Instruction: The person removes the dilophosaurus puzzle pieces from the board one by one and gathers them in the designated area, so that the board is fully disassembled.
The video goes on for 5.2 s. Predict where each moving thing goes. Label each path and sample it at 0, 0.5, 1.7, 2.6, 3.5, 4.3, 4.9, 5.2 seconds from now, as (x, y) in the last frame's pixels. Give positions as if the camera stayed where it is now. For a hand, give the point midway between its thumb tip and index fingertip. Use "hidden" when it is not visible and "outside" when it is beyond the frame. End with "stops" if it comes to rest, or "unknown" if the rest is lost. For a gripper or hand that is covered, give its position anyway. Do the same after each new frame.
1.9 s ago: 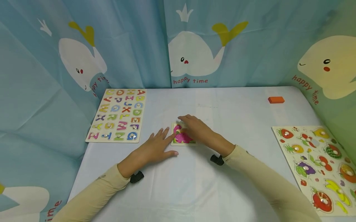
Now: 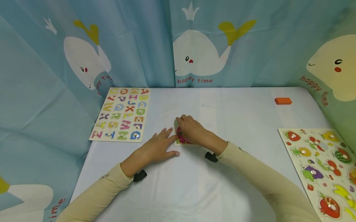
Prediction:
jigsaw piece with pink dinosaur head: (180, 128) (179, 128) (179, 128) (180, 127) (180, 127) (200, 119) (223, 124) (224, 125)
right hand: (186, 126) (185, 127) (184, 127) (184, 127) (184, 127) (207, 117) (231, 122) (232, 124)

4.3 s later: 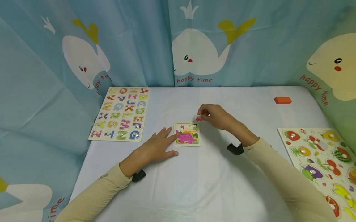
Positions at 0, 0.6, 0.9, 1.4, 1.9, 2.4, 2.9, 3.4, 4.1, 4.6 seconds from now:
jigsaw piece with pink dinosaur head: (199, 118) (222, 124) (224, 125) stops
right hand: (206, 117) (230, 121) (232, 124) (230, 122) (209, 120) (192, 128) (192, 128) (192, 128) (192, 129) (193, 126)

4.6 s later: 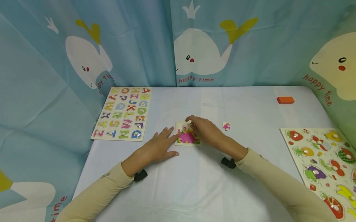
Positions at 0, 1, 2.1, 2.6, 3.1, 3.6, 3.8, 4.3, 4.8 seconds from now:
mostly white jigsaw piece with pink tab: (188, 123) (242, 125) hidden (243, 127) stops
right hand: (195, 125) (251, 124) (230, 119) (201, 127) stops

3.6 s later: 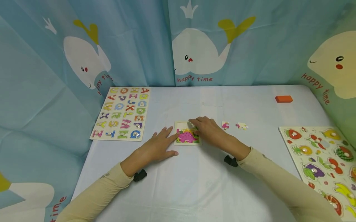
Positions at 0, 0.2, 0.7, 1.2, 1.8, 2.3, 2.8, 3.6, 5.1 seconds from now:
white jigsaw corner piece with green leaves: (194, 126) (192, 126) (192, 126) (192, 126) (197, 122) (238, 113) (257, 126) hidden (258, 127)
right hand: (198, 128) (197, 128) (198, 129) (199, 128) (203, 122) (244, 113) (267, 124) (242, 116) (187, 131)

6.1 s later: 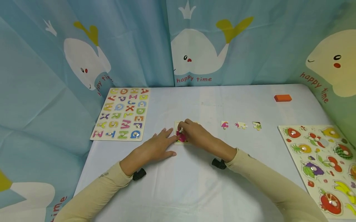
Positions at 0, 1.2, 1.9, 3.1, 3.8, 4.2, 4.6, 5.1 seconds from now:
pink and green dinosaur neck jigsaw piece: (180, 132) (188, 128) (228, 129) hidden (227, 135) stops
right hand: (188, 133) (197, 127) (237, 130) (209, 127) (194, 130) stops

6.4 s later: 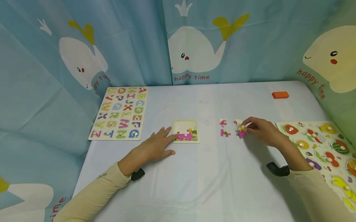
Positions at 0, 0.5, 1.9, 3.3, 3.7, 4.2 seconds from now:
green and yellow jigsaw piece: (193, 131) (193, 131) (193, 130) (193, 129) (203, 123) (248, 122)
right hand: (249, 129) (249, 131) (199, 131) (201, 130) (213, 123) (255, 121)

